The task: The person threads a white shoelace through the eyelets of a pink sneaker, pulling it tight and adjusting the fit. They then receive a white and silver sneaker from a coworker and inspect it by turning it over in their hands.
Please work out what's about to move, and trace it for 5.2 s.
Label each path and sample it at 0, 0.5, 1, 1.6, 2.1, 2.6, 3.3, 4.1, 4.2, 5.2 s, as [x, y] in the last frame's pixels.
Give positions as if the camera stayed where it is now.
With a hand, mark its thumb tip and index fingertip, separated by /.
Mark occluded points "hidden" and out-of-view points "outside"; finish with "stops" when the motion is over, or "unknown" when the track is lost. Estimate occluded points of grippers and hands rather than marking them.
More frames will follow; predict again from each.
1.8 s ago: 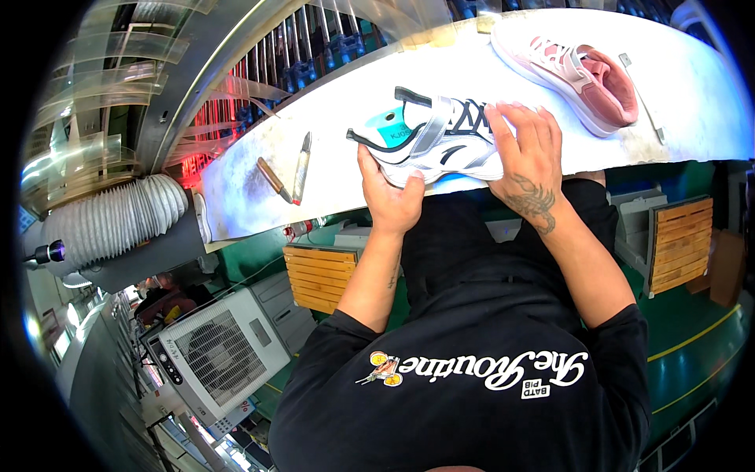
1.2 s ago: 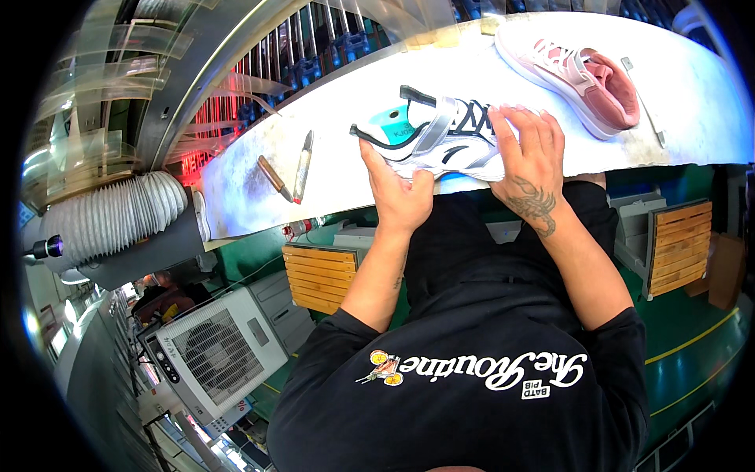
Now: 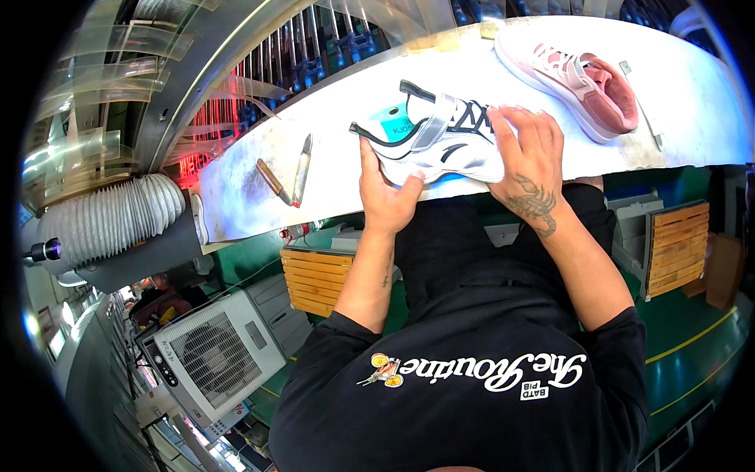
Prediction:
white and silver sneaker: [441, 140] [440, 142] [440, 141] [441, 138] [441, 139] [441, 138] [440, 134] [449, 134] [448, 133] [503, 175]
left hand: [420, 170]/[370, 127] [416, 166]/[371, 124] [420, 173]/[374, 123] [423, 170]/[370, 125] [423, 169]/[370, 129] [418, 166]/[373, 124] [416, 159]/[371, 120] [440, 173]/[368, 124] [440, 174]/[369, 123] [513, 243]/[482, 214]
right hand: [505, 154]/[494, 113] [503, 156]/[493, 114] [502, 156]/[494, 113] [498, 153]/[494, 109] [493, 157]/[495, 109] [500, 155]/[493, 110] [492, 159]/[500, 103] [510, 159]/[526, 102] [510, 158]/[526, 99] [533, 190]/[534, 151]

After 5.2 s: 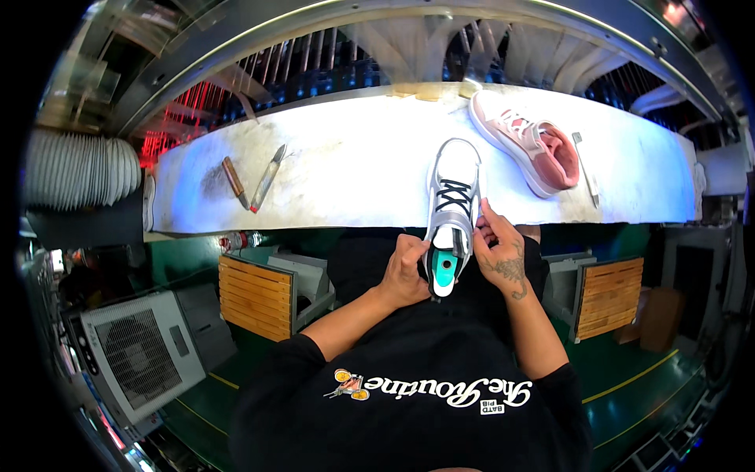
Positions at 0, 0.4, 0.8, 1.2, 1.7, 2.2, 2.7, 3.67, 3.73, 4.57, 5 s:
white and silver sneaker: [452, 216] [455, 216] [451, 210] [452, 204] [460, 191] [481, 194] [516, 202] [459, 194] [452, 194] [394, 192] [403, 190]
left hand: [452, 277]/[429, 246] [454, 278]/[426, 244] [457, 283]/[426, 222] [447, 274]/[416, 202] [458, 260]/[423, 194] [475, 266]/[452, 204] [499, 273]/[499, 231] [470, 270]/[430, 187] [457, 267]/[411, 183] [376, 254]/[359, 194] [409, 254]/[369, 186]
right hand: [476, 232]/[482, 198] [480, 231]/[483, 197] [478, 226]/[481, 199] [482, 246]/[476, 224] [487, 248]/[486, 218] [505, 258]/[512, 216] [540, 243]/[546, 211] [468, 276]/[504, 204] [458, 274]/[493, 203] [409, 254]/[430, 203] [420, 253]/[447, 206]

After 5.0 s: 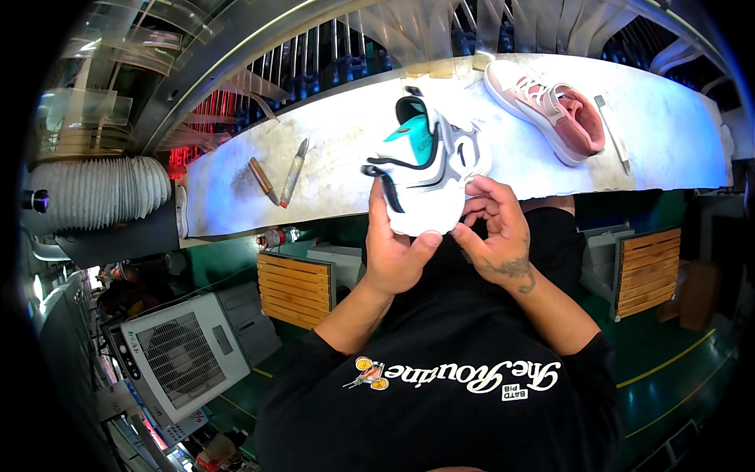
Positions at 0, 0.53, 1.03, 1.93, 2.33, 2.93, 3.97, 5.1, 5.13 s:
white and silver sneaker: [426, 168] [477, 158] [438, 155] [384, 163] [389, 166] [424, 164] [423, 179] stops
left hand: [435, 231]/[392, 168] [501, 247]/[433, 147] [451, 220]/[399, 153] [351, 176]/[339, 157] [351, 181]/[339, 158] [394, 179]/[372, 145] [387, 189]/[383, 189] stops
right hand: [449, 231]/[472, 180] [485, 223]/[506, 183] [461, 225]/[475, 182] [449, 186]/[464, 125] [447, 179]/[441, 135] [460, 217]/[468, 148] [457, 226]/[456, 170] stops

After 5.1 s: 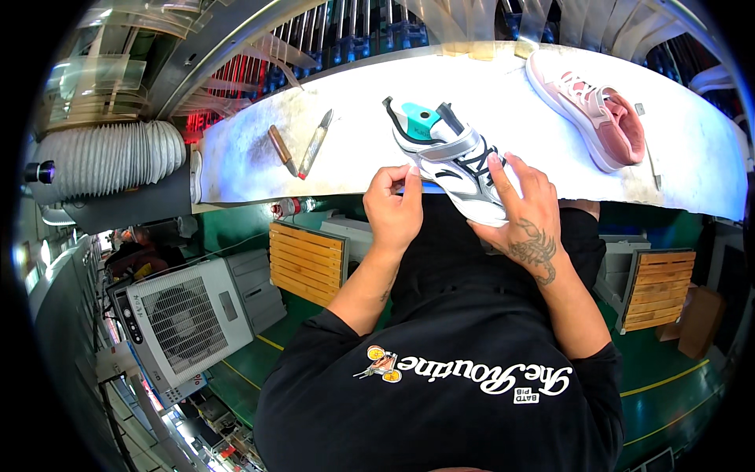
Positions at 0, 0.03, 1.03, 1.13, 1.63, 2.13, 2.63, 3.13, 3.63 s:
white and silver sneaker: [454, 163] [454, 162] [452, 163] [452, 163] [452, 163] [453, 160] [447, 168] [429, 164] [431, 159]
left hand: [414, 169]/[410, 171] [414, 169]/[410, 171] [414, 168]/[408, 171] [414, 168]/[408, 171] [415, 169]/[409, 171] [412, 168]/[409, 167] [396, 177]/[393, 178] [376, 156]/[370, 162] [379, 152]/[371, 158]

